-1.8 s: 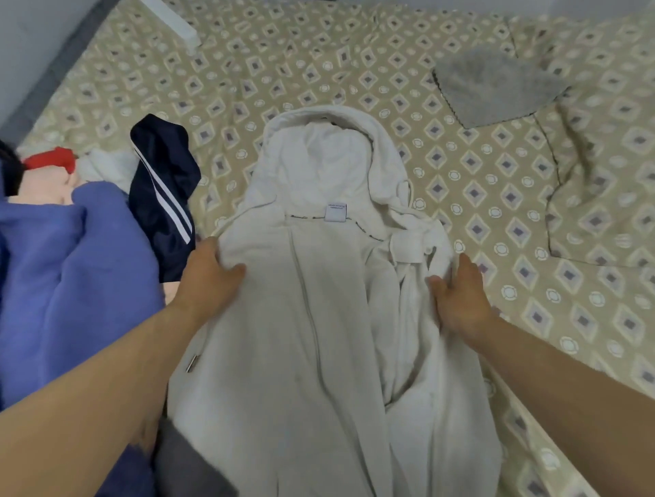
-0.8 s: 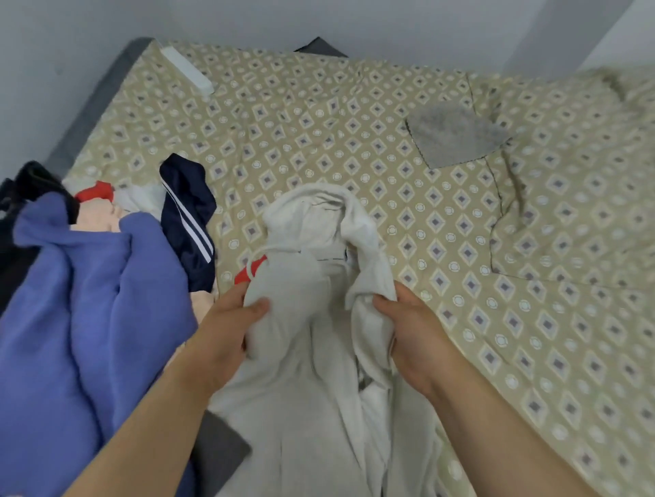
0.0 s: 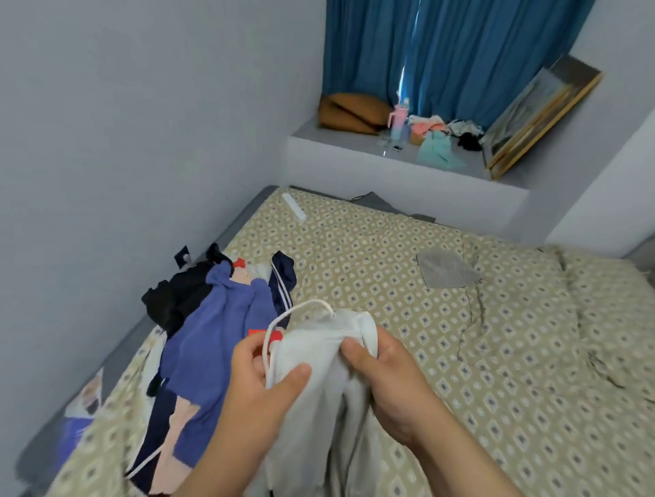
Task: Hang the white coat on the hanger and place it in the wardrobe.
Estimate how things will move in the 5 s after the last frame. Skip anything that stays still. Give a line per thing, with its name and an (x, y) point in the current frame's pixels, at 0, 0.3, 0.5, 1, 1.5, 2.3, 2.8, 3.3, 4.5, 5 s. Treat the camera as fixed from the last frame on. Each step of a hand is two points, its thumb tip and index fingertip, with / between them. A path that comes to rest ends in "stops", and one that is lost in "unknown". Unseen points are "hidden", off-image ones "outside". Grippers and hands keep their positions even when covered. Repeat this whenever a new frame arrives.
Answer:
white hooded coat with red stripes: (322, 400) outside outside hidden hidden hidden hidden hidden hidden hidden
left hand: (311, 368)/(279, 338) outside/(286, 383) outside/(278, 490) unknown
right hand: (341, 345)/(327, 328) (345, 397)/(315, 357) outside unknown

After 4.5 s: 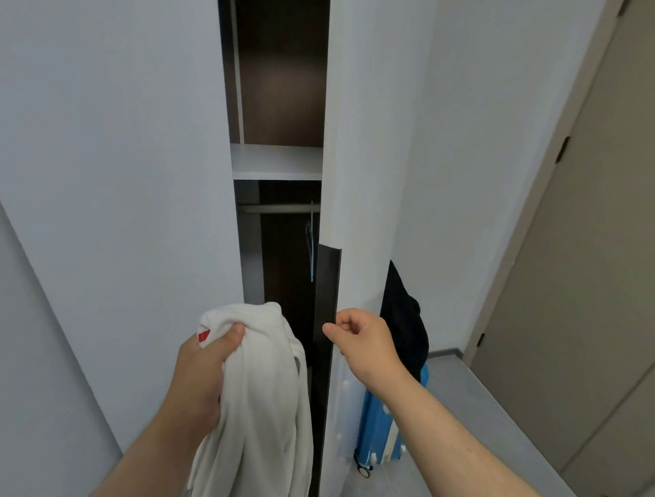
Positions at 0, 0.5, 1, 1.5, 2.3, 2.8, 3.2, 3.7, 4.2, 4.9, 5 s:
white hooded coat with red stripes: (256, 405) (352, 429) (380, 409) (296, 336) (171, 304) (186, 326) (156, 370) outside outside outside outside
white wardrobe door with black handle: (363, 225) (413, 235) (436, 227) (409, 296) stops
plain white wardrobe door: (128, 225) (128, 225) (128, 225) (128, 225) (128, 183) (144, 196) (136, 203) (70, 228) outside outside outside
left hand: (238, 324)/(237, 318) (329, 342)/(326, 338) (355, 327)/(345, 321) (272, 278)/(275, 275) (157, 269)/(162, 265) (157, 291)/(161, 288) (109, 326)/(118, 322) outside outside outside outside
right hand: (326, 325)/(343, 340) (455, 345)/(458, 351) (499, 340)/(511, 323) (364, 283)/(359, 264) (221, 226)/(232, 204) (224, 224)/(230, 242) (212, 243)/(221, 261) (139, 297)/(150, 311) outside outside outside

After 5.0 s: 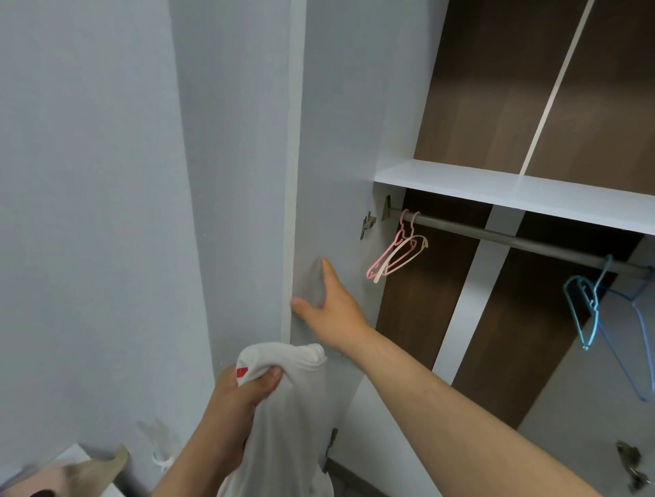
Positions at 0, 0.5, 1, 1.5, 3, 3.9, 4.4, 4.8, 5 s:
white hooded coat with red stripes: (285, 425) (367, 408) (438, 427) (420, 414) (409, 349) (469, 346) (488, 355) (503, 342) (515, 333)
plain white wardrobe door: (330, 215) (324, 229) (324, 229) (324, 229) (324, 229) (324, 229) (324, 229) (324, 229) hidden
left hand: (283, 376)/(286, 359) (373, 330)/(364, 323) (447, 349)/(433, 336) (441, 362)/(441, 354) (408, 235)/(425, 236) (454, 314)/(446, 277) (486, 330)/(478, 308) (492, 316)/(490, 304) (502, 306)/(504, 296)
right hand: (292, 296)/(322, 259) (384, 421)/(376, 409) (473, 343)/(460, 341) (448, 312)/(442, 315) (418, 441)/(417, 442) (483, 255)/(482, 236) (541, 295)/(529, 290) (598, 335)/(595, 328) (597, 336)/(602, 333)

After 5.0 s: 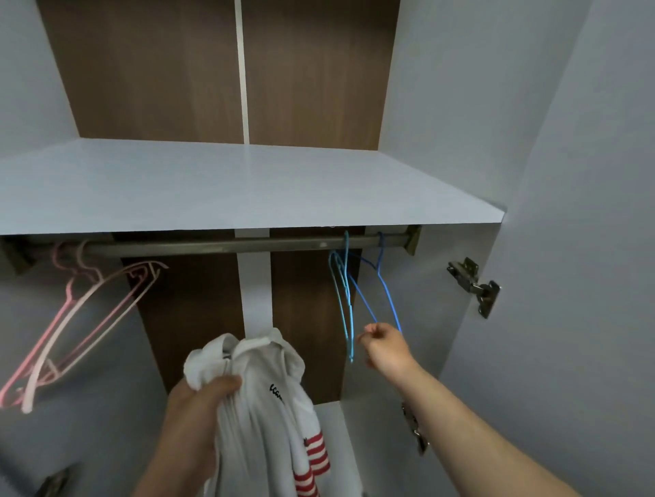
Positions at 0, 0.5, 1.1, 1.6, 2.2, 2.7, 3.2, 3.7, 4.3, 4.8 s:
white hooded coat with red stripes: (261, 420) (271, 373) (236, 394) (234, 403) (235, 446) outside hidden hidden hidden hidden
light blue plastic hanger: (344, 295) (344, 295) (344, 283) (339, 292) (298, 374) outside hidden hidden hidden hidden
left hand: (235, 380)/(234, 360) (253, 333)/(250, 313) (225, 352)/(221, 332) (224, 363)/(217, 348) (241, 395)/(242, 370) (294, 484)/(291, 491) unknown
right hand: (357, 339)/(360, 333) (327, 310)/(333, 325) (344, 311)/(341, 317) (368, 312)/(360, 310) (365, 469)/(348, 436) outside unknown

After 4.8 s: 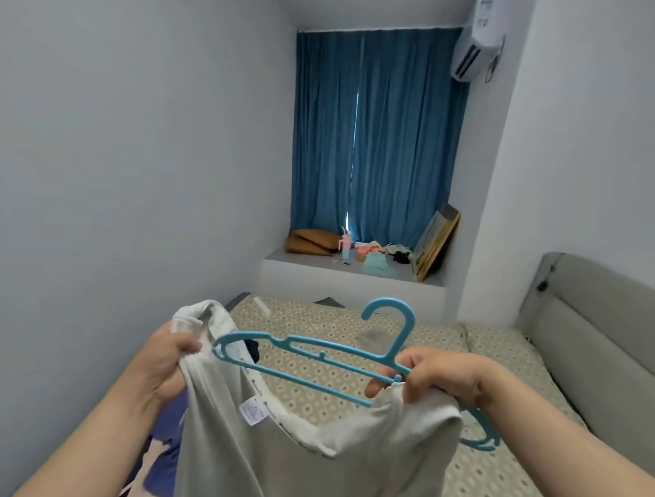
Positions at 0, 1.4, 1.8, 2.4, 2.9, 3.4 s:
white hooded coat with red stripes: (307, 451) (310, 417) (307, 413) (306, 412) (324, 422) (311, 425)
light blue plastic hanger: (353, 374) (340, 353) (339, 331) (302, 307) (302, 354) (322, 351)
left hand: (202, 355)/(215, 316) (320, 347)/(314, 352) (317, 326)/(308, 339) (282, 309)/(280, 323) (283, 332)/(254, 353) (299, 333)/(286, 345)
right hand: (411, 398)/(371, 398) (382, 345)/(374, 343) (383, 309)/(375, 291) (420, 305)/(424, 310) (416, 287)/(411, 288) (358, 352)/(373, 336)

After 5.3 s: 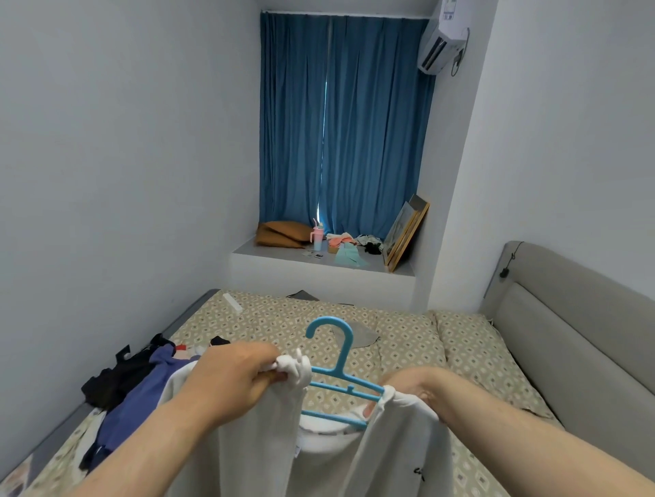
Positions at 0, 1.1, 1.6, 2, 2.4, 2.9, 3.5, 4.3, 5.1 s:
white hooded coat with red stripes: (312, 451) (295, 412) (312, 418) (308, 439) (307, 427) (328, 436) (414, 442) (418, 460) (400, 491)
light blue plastic hanger: (336, 391) (329, 367) (318, 344) (341, 380) (336, 363) (356, 365) (430, 400) (423, 412) (410, 418)
left hand: (282, 369)/(267, 371) (223, 285)/(228, 268) (258, 339)/(250, 343) (272, 353)/(269, 344) (261, 346)/(265, 352) (293, 344)/(291, 343) (378, 373)/(388, 365) (387, 404)/(386, 406) (377, 477)/(375, 473)
right hand: (369, 399)/(367, 412) (380, 356)/(391, 354) (373, 335)/(375, 335) (377, 382)/(375, 382) (390, 329)/(393, 317) (378, 364)/(410, 369) (455, 410)/(460, 395) (441, 417)/(449, 420) (421, 472)/(418, 463)

